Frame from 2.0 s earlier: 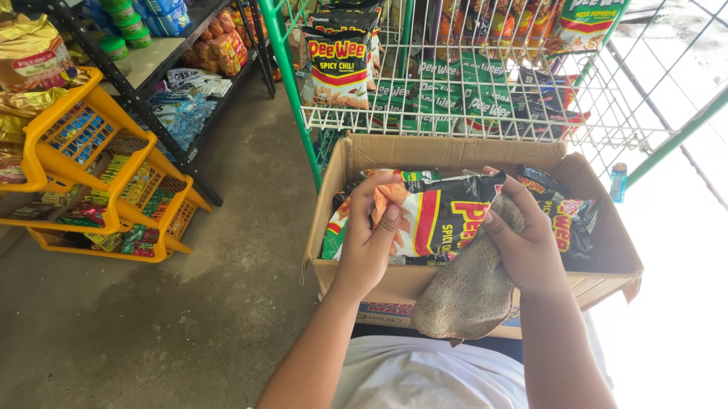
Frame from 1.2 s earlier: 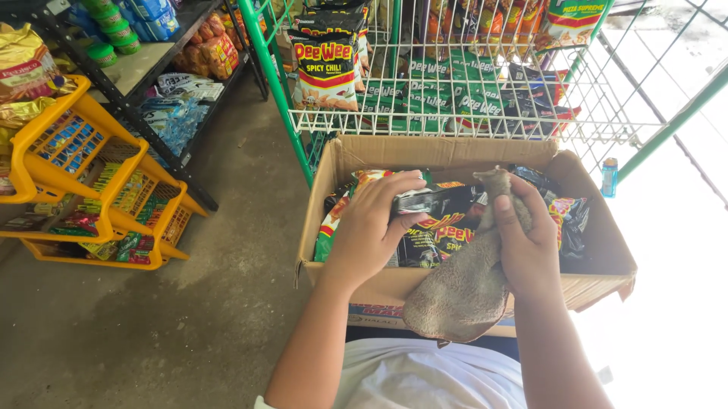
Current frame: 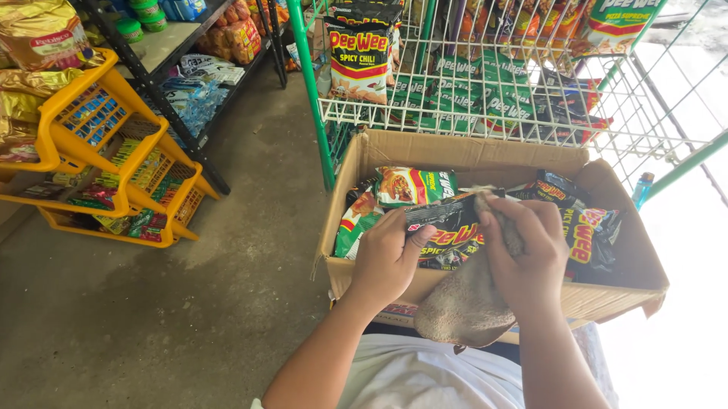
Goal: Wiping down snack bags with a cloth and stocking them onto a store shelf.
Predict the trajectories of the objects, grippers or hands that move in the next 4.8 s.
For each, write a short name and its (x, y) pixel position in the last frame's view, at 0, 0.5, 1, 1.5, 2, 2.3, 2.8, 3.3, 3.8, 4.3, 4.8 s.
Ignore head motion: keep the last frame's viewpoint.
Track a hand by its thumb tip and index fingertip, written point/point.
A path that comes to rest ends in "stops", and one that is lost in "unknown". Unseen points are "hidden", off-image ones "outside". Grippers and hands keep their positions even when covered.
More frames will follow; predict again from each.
black PeeWee Spicy Chili snack bag: (448, 224) (448, 231) (444, 227) (446, 225) (441, 221) (439, 220) (434, 216) (432, 213) (435, 213) (432, 220) (450, 230)
gray-brown wiping cloth: (472, 290) (461, 291) (466, 289) (470, 290) (456, 295) (457, 292) (439, 295) (432, 300) (435, 303) (444, 295) (472, 287)
left hand: (434, 229)/(428, 223) (442, 230)/(437, 222) (421, 219)/(434, 204) (420, 221)/(422, 201) (420, 216)/(427, 195) (411, 216)/(426, 199) (407, 204)/(431, 184) (411, 207)/(432, 182) (412, 211)/(437, 187) (413, 215)/(441, 193) (416, 217)/(449, 207)
right hand: (484, 215)/(490, 202) (475, 216)/(478, 205) (488, 208)/(493, 195) (483, 212)/(490, 195) (458, 220)/(462, 199) (462, 209)/(467, 190) (428, 218)/(429, 206) (420, 222)/(423, 206) (426, 225)/(426, 213) (440, 215)/(443, 205) (487, 202)/(494, 188)

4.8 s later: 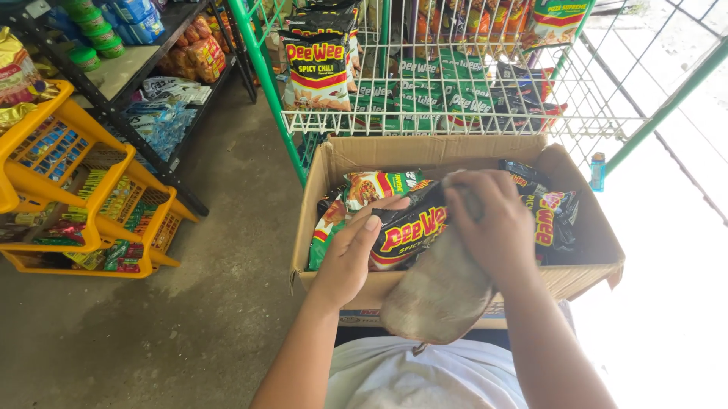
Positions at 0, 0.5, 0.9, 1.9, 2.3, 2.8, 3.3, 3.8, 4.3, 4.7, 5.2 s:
black PeeWee Spicy Chili snack bag: (412, 228) (408, 237) (463, 190) (457, 190) (451, 192) (447, 187) (433, 192) (451, 187) (450, 189) (450, 189) (442, 188)
gray-brown wiping cloth: (441, 282) (473, 284) (481, 273) (473, 265) (463, 280) (447, 283) (452, 274) (457, 283) (455, 291) (455, 295) (458, 274)
left hand: (377, 220)/(410, 206) (369, 217)/(387, 208) (456, 189)/(448, 166) (430, 184)/(436, 163) (421, 189)/(428, 185) (416, 187)/(419, 189) (421, 187)/(419, 191) (413, 190)/(421, 191) (412, 188)/(417, 187) (409, 188)/(418, 189) (420, 188)/(425, 187)
right hand: (447, 197)/(452, 183) (462, 222)/(459, 210) (525, 196)/(531, 196) (488, 205)/(493, 182) (442, 206)/(443, 185) (431, 207)/(433, 192) (445, 194)/(446, 181) (427, 213)/(432, 205) (411, 233)/(412, 230) (413, 229)/(416, 224) (437, 200)/(440, 193)

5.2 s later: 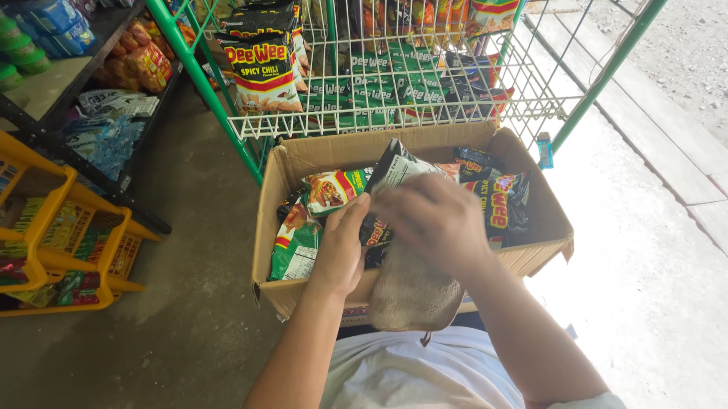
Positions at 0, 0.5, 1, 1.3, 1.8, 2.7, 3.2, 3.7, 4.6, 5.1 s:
black PeeWee Spicy Chili snack bag: (396, 191) (397, 214) (404, 218) (394, 223) (410, 204) (420, 214) (416, 221) (416, 224) (394, 228) (395, 209)
gray-brown wiping cloth: (415, 278) (415, 270) (425, 268) (416, 268) (448, 272) (428, 286) (430, 279) (430, 282) (404, 295) (410, 296)
left hand: (373, 194)/(380, 191) (379, 211)/(395, 199) (380, 222)/(398, 203) (378, 220)/(394, 198) (356, 221)/(372, 196) (416, 243)/(405, 204) (408, 243)/(406, 207) (397, 233)/(406, 203) (374, 227)/(398, 197) (346, 212)/(381, 183)
right hand: (387, 206)/(390, 199) (410, 175)/(411, 167) (446, 174)/(447, 164) (423, 193)/(426, 167) (465, 195)/(466, 153) (460, 218)/(457, 195) (448, 210)/(443, 196) (449, 206)/(443, 194) (415, 215)/(411, 199) (402, 226)/(401, 216)

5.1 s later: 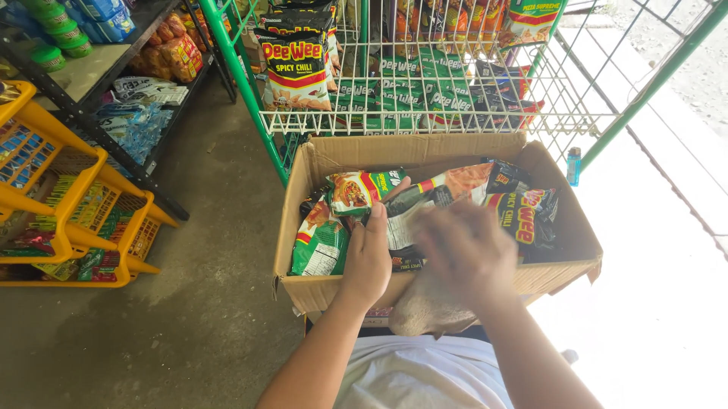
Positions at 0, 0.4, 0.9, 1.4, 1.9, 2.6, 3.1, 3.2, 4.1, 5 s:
black PeeWee Spicy Chili snack bag: (427, 207) (431, 213) (428, 219) (433, 217) (435, 239) (411, 243) (438, 239) (436, 241) (424, 242) (418, 239)
gray-brown wiping cloth: (435, 295) (460, 282) (469, 276) (466, 277) (460, 288) (428, 299) (450, 300) (449, 293) (434, 295) (431, 289)
left hand: (378, 205)/(413, 180) (361, 210)/(398, 208) (367, 206)/(411, 194) (375, 205)/(379, 181) (447, 256)/(440, 226) (421, 253)/(418, 255) (442, 259)/(438, 246) (443, 253)/(433, 251) (421, 233)/(417, 250) (384, 226)/(409, 228)
right hand: (431, 224)/(430, 214) (500, 198)/(505, 188) (527, 190)/(524, 167) (473, 208)/(487, 205) (445, 244)/(445, 220) (419, 239)/(420, 209) (459, 207)/(467, 190) (457, 212)/(467, 191) (443, 229)/(446, 202) (460, 228)/(475, 211)

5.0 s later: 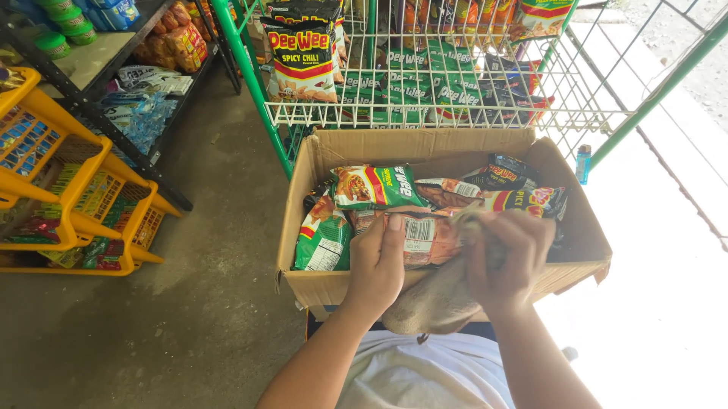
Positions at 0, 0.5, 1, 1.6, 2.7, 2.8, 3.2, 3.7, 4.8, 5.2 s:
black PeeWee Spicy Chili snack bag: (425, 239) (438, 236) (424, 243) (435, 246) (438, 229) (446, 230) (429, 228) (429, 228) (448, 230) (415, 237)
gray-brown wiping cloth: (438, 291) (452, 290) (466, 286) (447, 292) (466, 289) (479, 296) (498, 276) (462, 284) (460, 287) (441, 297)
left hand: (391, 226)/(416, 228) (395, 220)/(412, 203) (455, 259)/(437, 228) (436, 245)/(448, 228) (389, 223)/(410, 222) (389, 223)/(409, 220) (364, 215)/(383, 223) (362, 217)/(380, 206) (452, 250)/(439, 207) (430, 261)/(400, 221)
right hand: (469, 229)/(485, 211) (495, 201)/(511, 193) (457, 229)/(458, 213) (462, 232)/(468, 203) (485, 191)/(499, 189) (508, 198)/(514, 186) (552, 185)/(544, 179) (492, 195)/(498, 162) (489, 192)/(491, 170) (451, 228)/(451, 187)

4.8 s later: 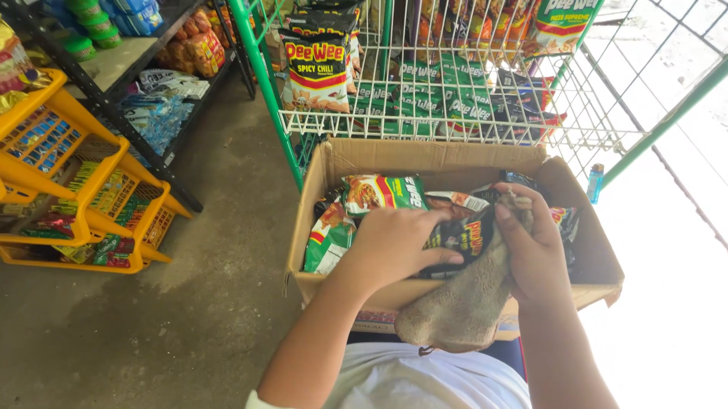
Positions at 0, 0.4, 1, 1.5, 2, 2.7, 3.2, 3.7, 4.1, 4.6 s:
black PeeWee Spicy Chili snack bag: (455, 241) (422, 247) (416, 246) (386, 245) (362, 113) (308, 65) (314, 75) stops
gray-brown wiping cloth: (464, 298) (444, 307) (510, 273) (413, 170) stops
left hand: (458, 261)/(447, 218) (436, 271)/(408, 230) (407, 256)/(378, 227) (345, 216)/(357, 210) (278, 120)/(300, 115) (295, 79)/(267, 56) (296, 86)/(272, 51) (293, 86)/(272, 49) (294, 85)/(268, 48) (320, 93)/(277, 52)
right hand: (498, 205)/(501, 184) (458, 240)/(460, 199) (557, 177)/(566, 172) (433, 220)/(386, 169) (376, 118)/(380, 67) (309, 81)/(345, 31) (318, 92)/(334, 81) (318, 90)/(328, 83) (317, 93)/(325, 91) (321, 70)/(333, 76)

